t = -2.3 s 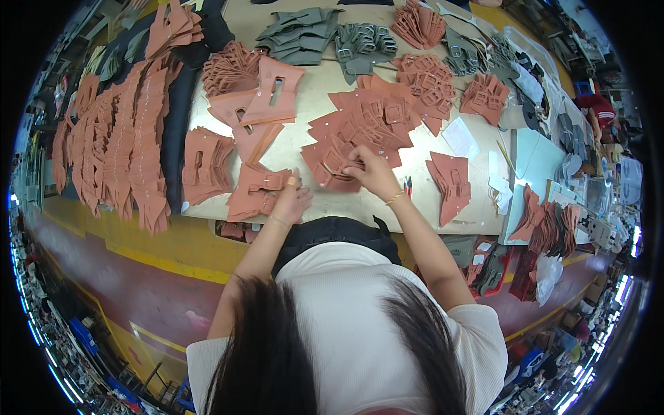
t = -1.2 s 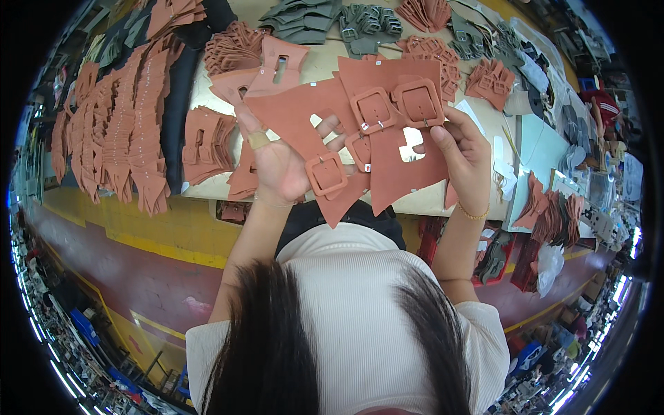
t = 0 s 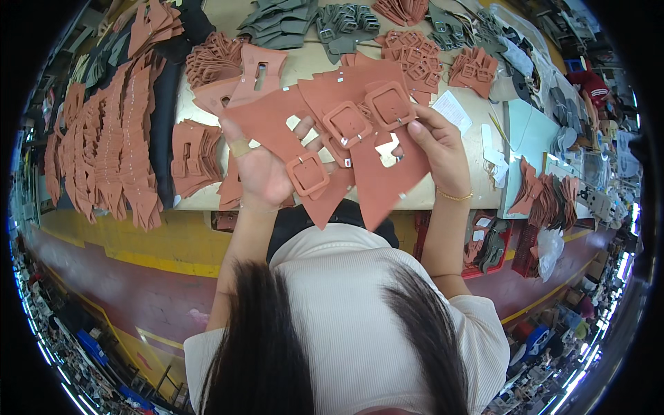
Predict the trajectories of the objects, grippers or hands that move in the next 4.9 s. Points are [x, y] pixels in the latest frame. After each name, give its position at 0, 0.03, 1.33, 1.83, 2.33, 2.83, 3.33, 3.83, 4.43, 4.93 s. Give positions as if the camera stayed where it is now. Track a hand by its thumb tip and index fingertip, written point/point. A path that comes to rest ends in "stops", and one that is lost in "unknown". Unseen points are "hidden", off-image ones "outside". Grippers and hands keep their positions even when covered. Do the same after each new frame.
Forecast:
terracotta sandal upper with two buckles: [378, 135] [377, 133] [395, 125] [355, 142] [314, 164] [331, 164] [331, 169] [316, 152] [326, 164] [325, 162]
terracotta sandal upper with two buckles: [301, 142] [301, 140] [304, 138] [292, 145] [295, 151] [298, 156] [301, 160] [307, 157] hidden hidden
left hand: [220, 123]/[293, 96] [220, 123]/[291, 97] [216, 128]/[289, 100] [224, 126]/[282, 102] [256, 134]/[301, 123] [289, 142]/[305, 138] [303, 161]/[313, 156] [315, 164]/[320, 151] [341, 204]/[310, 132] [333, 184]/[336, 181]
right hand: [411, 124]/[401, 107] [410, 124]/[401, 107] [428, 120]/[422, 102] [397, 129]/[386, 107] [335, 150]/[330, 137] [356, 147]/[369, 126] [354, 178]/[346, 165] [355, 161]/[329, 151] [337, 177]/[312, 160] [328, 175]/[314, 161]

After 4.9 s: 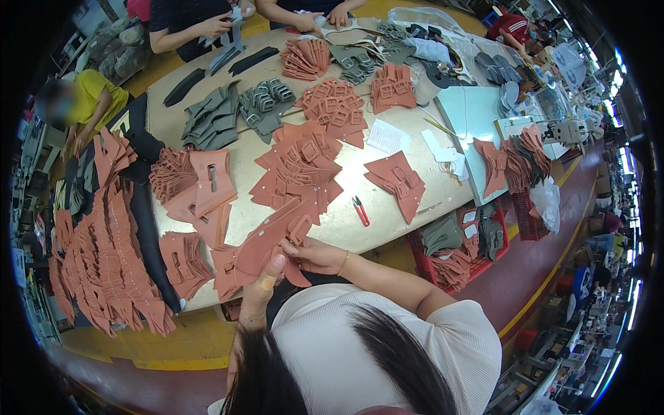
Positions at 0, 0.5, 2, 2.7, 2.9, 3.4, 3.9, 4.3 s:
terracotta sandal upper with two buckles: [276, 239] [281, 242] [288, 252] [290, 260] [291, 260] [287, 261] [286, 258] [285, 256]
left hand: [281, 256]/[286, 252] [289, 257]/[286, 233] [207, 292]/[280, 255] [211, 253]/[274, 229] [233, 259]/[279, 236] [234, 255]/[275, 233] [239, 251]/[270, 231] [253, 249]/[276, 239]
right hand: [286, 248]/[274, 239] [289, 242]/[281, 236] [322, 219]/[296, 218] [316, 225]/[298, 219] stops

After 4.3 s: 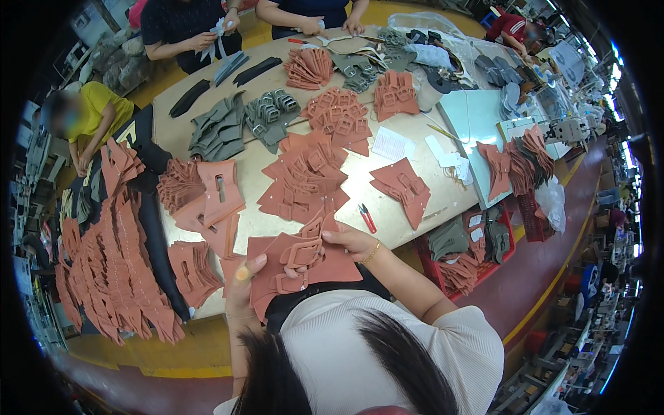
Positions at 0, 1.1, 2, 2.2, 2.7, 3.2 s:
terracotta sandal upper with two buckles: [295, 265] [282, 256] [311, 250] [315, 256] [325, 261] [330, 262]
left hand: [264, 258]/[285, 248] [259, 251]/[277, 236] [310, 257]/[313, 245] [323, 266]/[320, 251] [287, 262]/[302, 256] [291, 262]/[298, 257]
right hand: [319, 232]/[304, 227] [304, 230]/[305, 201] [326, 249]/[326, 237] [331, 253]/[329, 238] [355, 222]/[333, 236] [349, 243]/[338, 234]

